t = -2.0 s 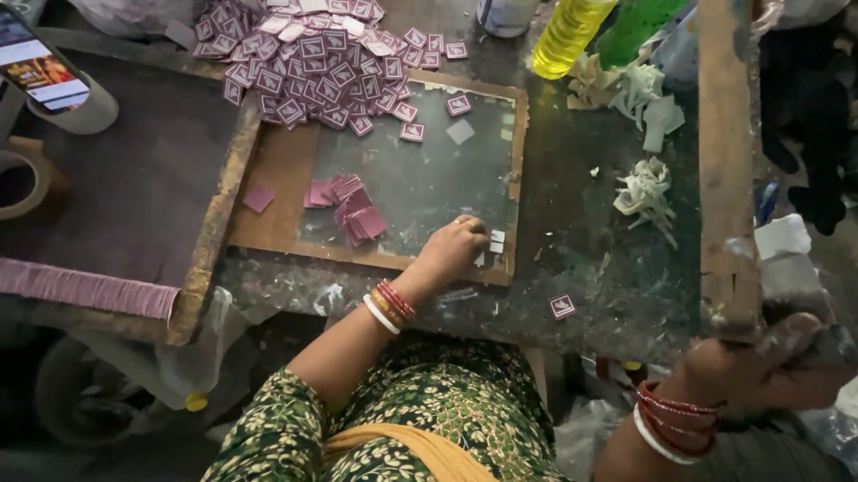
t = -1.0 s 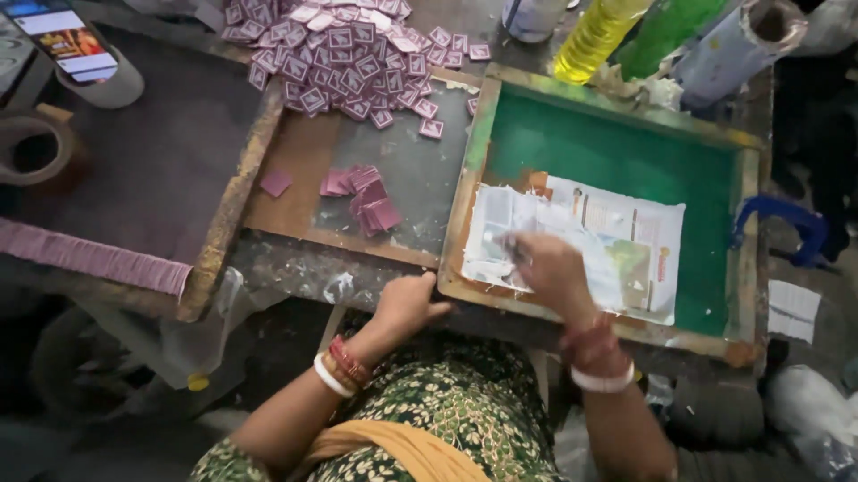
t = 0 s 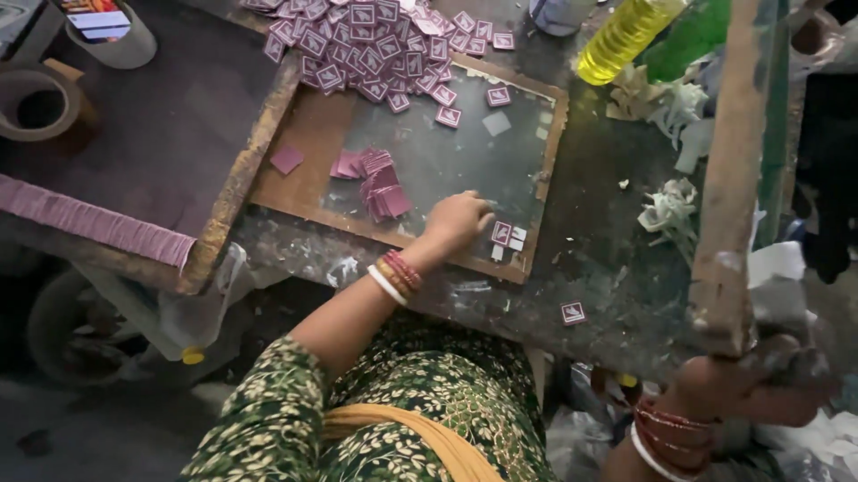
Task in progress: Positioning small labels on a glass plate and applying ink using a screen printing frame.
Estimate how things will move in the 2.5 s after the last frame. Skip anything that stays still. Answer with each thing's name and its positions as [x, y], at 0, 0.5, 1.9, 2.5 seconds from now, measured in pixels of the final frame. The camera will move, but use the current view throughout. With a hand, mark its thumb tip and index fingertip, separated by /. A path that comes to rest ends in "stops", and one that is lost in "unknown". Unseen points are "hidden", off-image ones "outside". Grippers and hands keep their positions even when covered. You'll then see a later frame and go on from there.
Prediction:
wooden screen printing frame with green mesh: [744, 181] [754, 183] [619, 195] [608, 213]
small ink-covered squeegee: [780, 292] [792, 300] [544, 289] [500, 282]
left hand: [494, 220]/[489, 216] [413, 211]/[403, 196] [471, 282]/[452, 284] [437, 302]/[427, 290]
right hand: [778, 345]/[799, 333] [791, 360]/[802, 374] [548, 288]/[550, 270] [495, 307]/[489, 282]

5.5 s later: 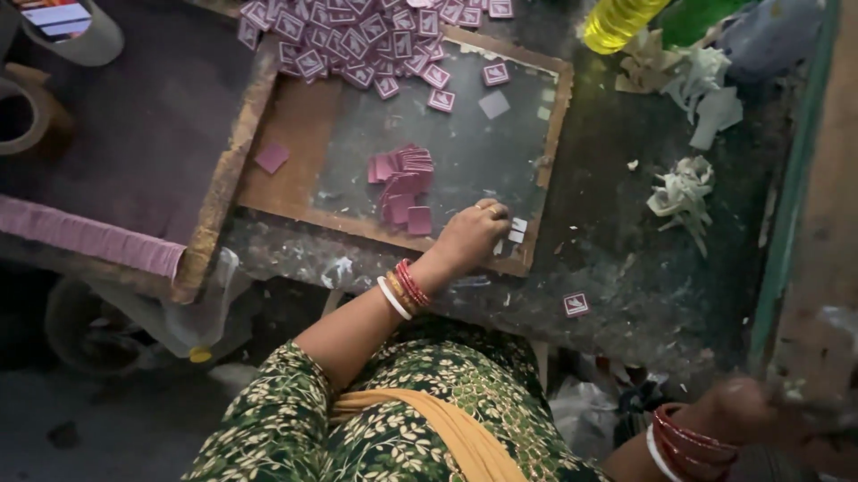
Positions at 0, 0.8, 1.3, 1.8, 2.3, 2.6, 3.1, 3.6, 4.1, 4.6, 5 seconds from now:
wooden screen printing frame with green mesh: hidden [625, 171] [620, 179] [745, 154] [815, 173] [794, 173] [791, 170] [622, 180] [616, 174] [790, 141] [814, 150]
small ink-covered squeegee: hidden [530, 260] [500, 244] [761, 274] [840, 289] [825, 283] [829, 280] [526, 228] [500, 252] [821, 264] [849, 270]
small pink square label: hidden hidden hidden hidden hidden [481, 212] [501, 212] [502, 208] [503, 204] [504, 201] hidden
left hand: [498, 243]/[503, 233] [471, 271]/[453, 264] [445, 278]/[433, 260] [494, 206]/[486, 211] [425, 182]/[417, 178] [472, 230]/[483, 218] [498, 232]/[504, 226] [465, 277]/[435, 257] [451, 271]/[436, 257] [496, 180]/[489, 178] [414, 151]/[408, 135]

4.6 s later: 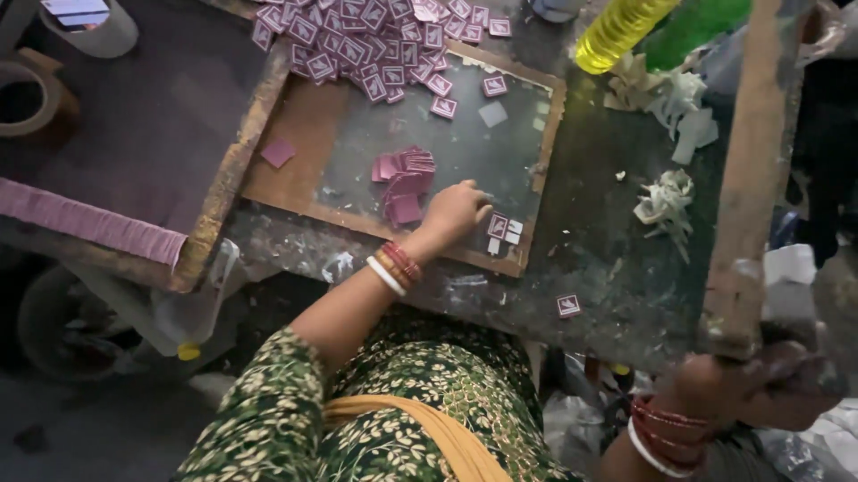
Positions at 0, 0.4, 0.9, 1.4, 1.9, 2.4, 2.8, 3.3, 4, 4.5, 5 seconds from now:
wooden screen printing frame with green mesh: [757, 181] [778, 189] [750, 181] [760, 190] [702, 177] [604, 206] [620, 201] [751, 175] [751, 185] [734, 178] [734, 185]
small ink-covered squeegee: [788, 292] [813, 298] [781, 296] [793, 298] [692, 280] [509, 201] [531, 280] [782, 290] [785, 301] [763, 292] [757, 294]
small pink square label: hidden hidden [455, 247] [501, 231] [494, 62] stops
left hand: [491, 206]/[483, 204] [415, 175]/[410, 160] [448, 251]/[453, 245] [491, 251]/[500, 244] [504, 295]/[506, 287] [441, 293]/[427, 277] [470, 311]/[456, 295] [490, 208]/[483, 204] [477, 206]/[463, 161] [406, 220]/[402, 217] [439, 218]/[433, 218]
right hand: [795, 348]/[820, 340] [806, 364]/[786, 366] [739, 352]/[801, 362] [804, 362]/[815, 336] [685, 307]/[686, 295] [508, 209]/[499, 196] [522, 299]/[523, 282] [776, 354]/[799, 330] [782, 358]/[810, 349] [766, 348]/[788, 340] [774, 354]/[787, 335]

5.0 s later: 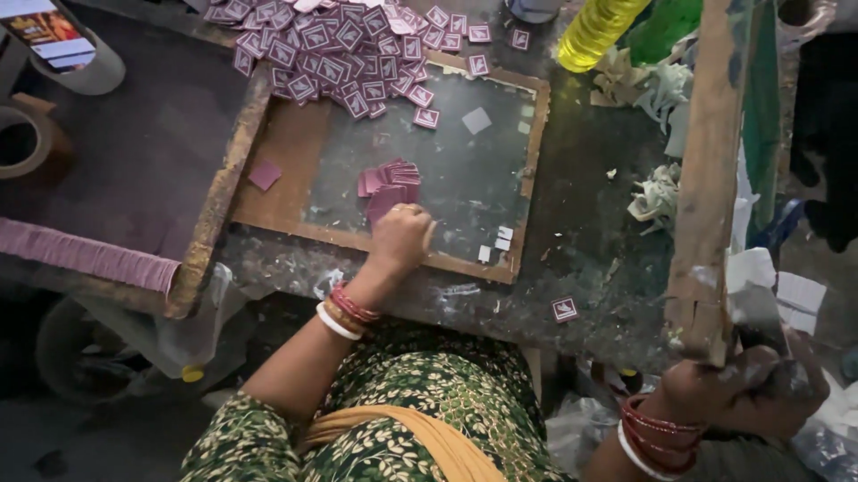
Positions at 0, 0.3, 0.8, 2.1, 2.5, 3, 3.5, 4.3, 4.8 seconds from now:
wooden screen printing frame with green mesh: [724, 181] [729, 176] [743, 192] [621, 188] [713, 174] [736, 186] [715, 181] [724, 165] [606, 197]
small ink-covered squeegee: [753, 295] [756, 292] [777, 291] [562, 305] [749, 284] [780, 299] [751, 284] [746, 270] [530, 246]
small pink square label: hidden [478, 231] [498, 232] [485, 235] [485, 235] hidden hidden hidden hidden
small pink square label: hidden [386, 221] [386, 221] [386, 221] [386, 221] [382, 221] [485, 233] [491, 226] hidden
left hand: [433, 225]/[427, 225] [481, 245]/[478, 243] [494, 246]/[502, 244] [472, 319]/[458, 302] [487, 216]/[481, 211] [392, 234]/[387, 224] [479, 245]/[488, 234] [488, 248]/[489, 243] [457, 291]/[430, 268]
right hand: [772, 357]/[787, 335] [770, 362]/[785, 333] [785, 358]/[796, 330] [559, 300]/[563, 289] [761, 340]/[791, 326] [788, 365]/[807, 369] [764, 348]/[786, 329] [762, 322]/[781, 307] [531, 257]/[526, 238]

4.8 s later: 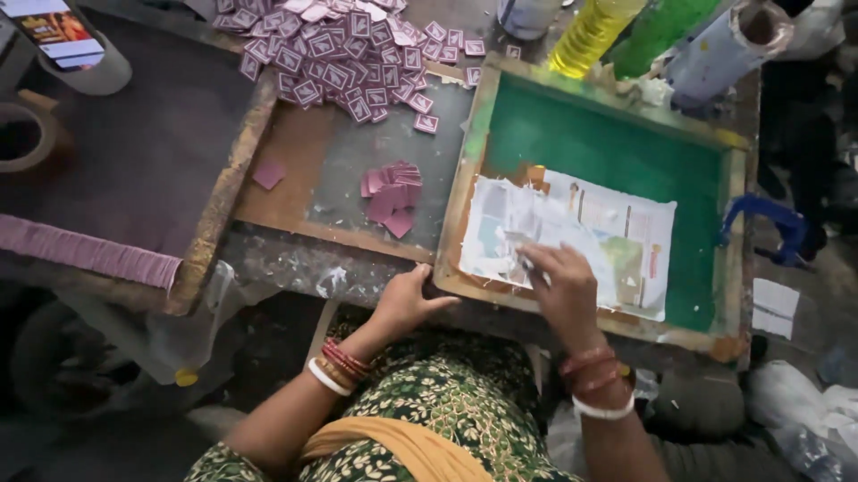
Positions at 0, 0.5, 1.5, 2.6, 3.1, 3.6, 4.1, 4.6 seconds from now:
wooden screen printing frame with green mesh: [597, 208] [594, 207] [604, 212] [588, 210] [633, 205] [710, 228] [701, 224] [710, 227]
small ink-covered squeegee: [527, 254] [508, 207] [500, 262] [490, 249] [638, 327] [692, 323] [741, 318] [754, 306]
small pink square label: [398, 222] [398, 222] [398, 222] [398, 222] [398, 222] [398, 222] [421, 252] [489, 251]
left hand: [456, 301]/[429, 279] [456, 299]/[433, 280] [452, 304]/[432, 283] [440, 324]/[421, 306] [481, 381]/[502, 343] [419, 172]/[413, 169] [421, 271]/[416, 267] [482, 268]/[490, 259]
right hand: [528, 266]/[523, 247] [508, 215]/[497, 203] [531, 260]/[503, 274] [496, 273]/[482, 250] [601, 332]/[616, 320] [720, 376]/[760, 387] [758, 383]/[755, 388] [759, 366]/[781, 362]

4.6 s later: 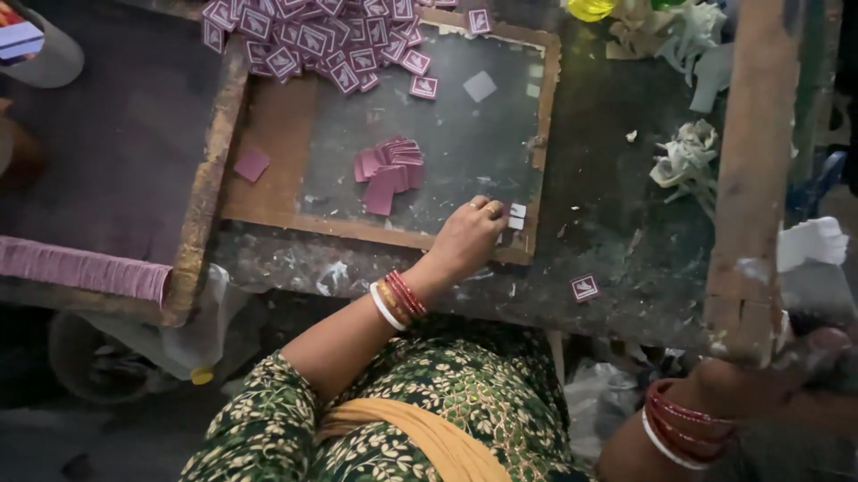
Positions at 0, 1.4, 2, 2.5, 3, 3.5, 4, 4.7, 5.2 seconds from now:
wooden screen printing frame with green mesh: [764, 174] [628, 162] [787, 157] [778, 166] [774, 168] [680, 141] [617, 165] [712, 150] [737, 169]
small ink-covered squeegee: [814, 268] [544, 274] [830, 280] [820, 282] [822, 262] [659, 276] [499, 197] [747, 263] [784, 286]
small pink square label: [379, 198] [379, 198] [379, 198] [426, 233] [500, 211] [492, 211] [492, 211] [492, 211] hidden
left hand: [494, 230]/[503, 220] [483, 317]/[468, 288] [393, 111]/[386, 111] [424, 242]/[422, 236] [495, 232]/[504, 222] [498, 281]/[506, 272] [446, 283]/[431, 268] [488, 195]/[485, 190] [375, 226]/[369, 202]
right hand: [814, 337]/[842, 331] [536, 285]/[539, 275] [812, 369]/[842, 374] [801, 354]/[806, 359] [835, 338]/[840, 324] [657, 277]/[670, 263] [503, 197]/[487, 183] [761, 325]/[783, 311] [790, 366]/[816, 347]

